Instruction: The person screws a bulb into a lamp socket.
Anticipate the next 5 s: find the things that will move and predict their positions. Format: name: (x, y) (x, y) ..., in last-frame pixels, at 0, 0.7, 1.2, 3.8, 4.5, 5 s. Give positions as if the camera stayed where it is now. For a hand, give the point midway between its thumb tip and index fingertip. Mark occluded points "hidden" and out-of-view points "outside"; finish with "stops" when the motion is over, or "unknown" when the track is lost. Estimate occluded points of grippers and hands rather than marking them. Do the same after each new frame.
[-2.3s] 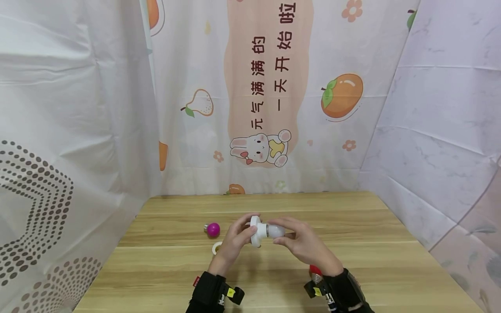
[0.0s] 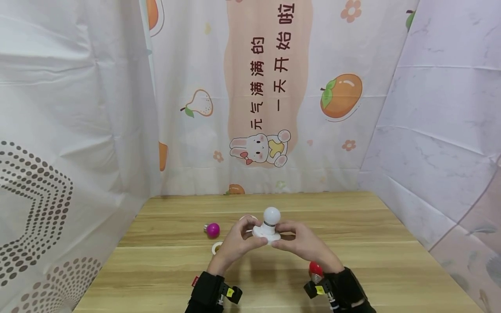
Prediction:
white light bulb: (272, 216) (271, 222) (271, 229) (279, 228) stops
white lamp socket with round base: (267, 233) (270, 239) (271, 244) (281, 240) stops
left hand: (268, 234) (273, 239) (276, 246) (284, 246) (286, 243) (281, 248)
right hand: (275, 241) (277, 246) (282, 253) unknown

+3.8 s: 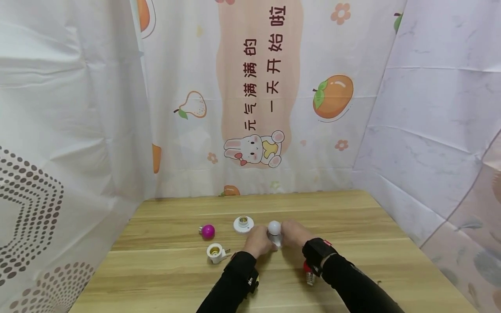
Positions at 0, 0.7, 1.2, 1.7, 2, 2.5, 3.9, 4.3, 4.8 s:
white plug-in lamp socket: (216, 253) (216, 253) (216, 253) (216, 253) (216, 253) hidden (223, 251) (226, 250) (234, 245)
left hand: (279, 246) (281, 243) (275, 248) (271, 249) (257, 244) (237, 244) (223, 254) (229, 254) (241, 249)

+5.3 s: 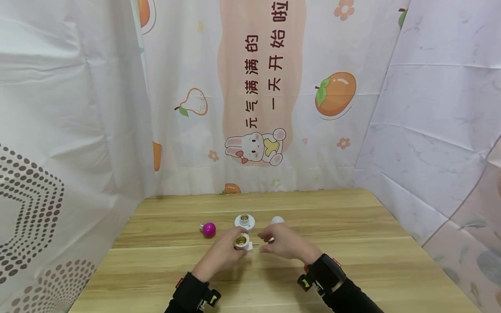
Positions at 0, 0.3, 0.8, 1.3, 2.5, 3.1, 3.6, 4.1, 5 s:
white plug-in lamp socket: (243, 243) (247, 244) (250, 245) (253, 236) stops
red light bulb: (312, 266) (312, 266) (312, 266) (312, 266) (312, 266) (312, 266) (314, 269) (311, 265) (288, 230)
left hand: (252, 245) (256, 246) (259, 247) (259, 239) (256, 229) (259, 230) (260, 231) stops
right hand: (262, 246) (260, 251) (261, 255) (261, 248) (274, 244) (305, 262) (309, 268) (306, 262) (288, 231)

